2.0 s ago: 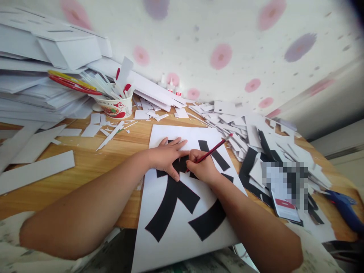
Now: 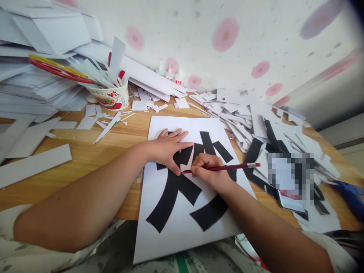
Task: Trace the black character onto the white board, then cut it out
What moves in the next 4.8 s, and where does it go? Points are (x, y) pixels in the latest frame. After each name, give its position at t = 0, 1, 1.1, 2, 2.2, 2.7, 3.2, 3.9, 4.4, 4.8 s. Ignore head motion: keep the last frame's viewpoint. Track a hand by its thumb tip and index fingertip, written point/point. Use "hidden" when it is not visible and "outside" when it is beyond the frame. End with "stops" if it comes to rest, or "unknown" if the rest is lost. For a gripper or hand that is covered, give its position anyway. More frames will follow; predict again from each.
red pencil with eraser: (221, 168) (228, 172) (228, 172) (231, 167) (232, 167) (238, 176) (240, 173) (241, 170) (245, 170) (253, 212)
right hand: (193, 169)/(200, 174) (197, 172)/(207, 178) (198, 172)/(209, 178) (203, 173)/(214, 177) (203, 172)/(215, 178) (208, 177)/(218, 185) (212, 179)/(222, 183) (214, 179)/(224, 184) (218, 175)/(228, 181) (213, 202)/(223, 217)

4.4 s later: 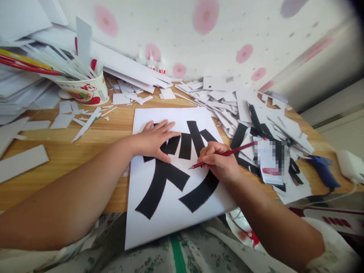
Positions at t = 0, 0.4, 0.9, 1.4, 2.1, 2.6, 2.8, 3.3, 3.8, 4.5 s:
red pencil with eraser: (226, 154) (234, 190) (233, 193) (235, 190) (238, 189) (238, 185) (236, 177) (206, 166) (206, 164) (209, 162)
right hand: (202, 161)/(212, 165) (199, 187)/(208, 198) (197, 188)/(205, 199) (200, 182)/(206, 194) (204, 177)/(210, 189) (205, 174)/(211, 185) (209, 171)/(216, 180) (177, 170)/(187, 176) (178, 171)/(189, 176) (184, 173)/(195, 178)

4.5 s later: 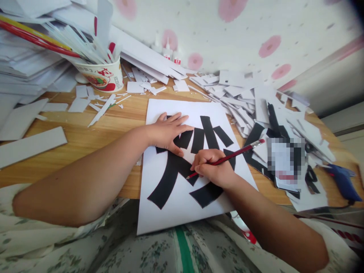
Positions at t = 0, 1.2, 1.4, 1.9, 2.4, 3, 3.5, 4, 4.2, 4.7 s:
red pencil with eraser: (225, 159) (226, 158) (223, 159) (233, 186) (228, 195) (229, 198) (228, 206) (230, 213) (230, 215) (230, 223)
right hand: (197, 167)/(209, 173) (200, 173)/(214, 176) (199, 173)/(213, 175) (197, 172)/(203, 181) (192, 177)/(194, 186) (190, 182)/(194, 192) (190, 187)/(195, 200) (190, 193)/(198, 206) (190, 195)/(198, 209) (188, 201)/(195, 215)

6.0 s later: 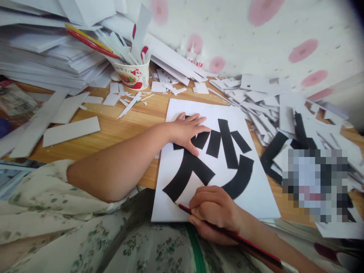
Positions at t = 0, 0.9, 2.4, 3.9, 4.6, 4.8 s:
red pencil with eraser: (236, 239) (236, 232) (226, 187) (229, 192) (228, 191) (230, 188)
right hand: (193, 217)/(203, 230) (193, 218)/(203, 229) (200, 189)/(203, 185) (199, 196)/(204, 191) (199, 192)/(203, 190) (199, 187)/(201, 187)

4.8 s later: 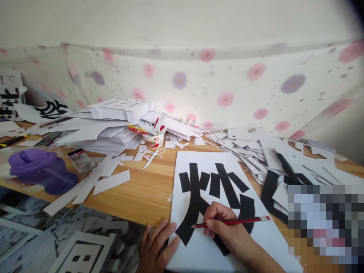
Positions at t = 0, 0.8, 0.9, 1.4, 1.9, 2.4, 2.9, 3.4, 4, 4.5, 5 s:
red pencil with eraser: (230, 222) (216, 225) (214, 226) (216, 230) (218, 227) (219, 226) (220, 221) (218, 220) (215, 231) (218, 229) (218, 228)
left hand: outside/(176, 243) outside/(177, 247) outside/(177, 247) outside/(178, 239) outside/(178, 238) outside/(179, 236) outside/(179, 236) (180, 272)/(179, 242) (179, 272)/(179, 241) (180, 268)/(178, 239) (179, 268)/(178, 238)
right hand: (205, 221)/(208, 225) (186, 225)/(195, 233) (184, 226)/(194, 234) (184, 227)/(192, 238) (188, 227)/(197, 238) (190, 228)/(201, 237) (194, 229)/(204, 236) (191, 220)/(201, 227) (185, 228)/(192, 238) (189, 223)/(196, 234) (190, 221)/(199, 233)

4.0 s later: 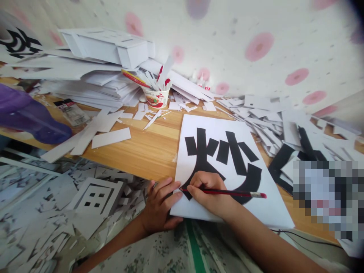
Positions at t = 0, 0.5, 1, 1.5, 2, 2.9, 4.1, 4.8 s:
red pencil with eraser: (222, 192) (224, 190) (224, 189) (231, 189) (234, 186) (233, 181) (230, 162) (231, 164)
left hand: (181, 217)/(181, 195) (181, 214)/(181, 193) (180, 213)/(181, 193) (180, 213)/(181, 194) (178, 211)/(181, 194) stops
right hand: (189, 186)/(196, 195) (194, 182)/(201, 192) (195, 180)/(204, 191) (197, 178)/(205, 188) (201, 174)/(208, 184) (203, 170)/(210, 178) (205, 163)/(213, 167) (206, 161)/(214, 166)

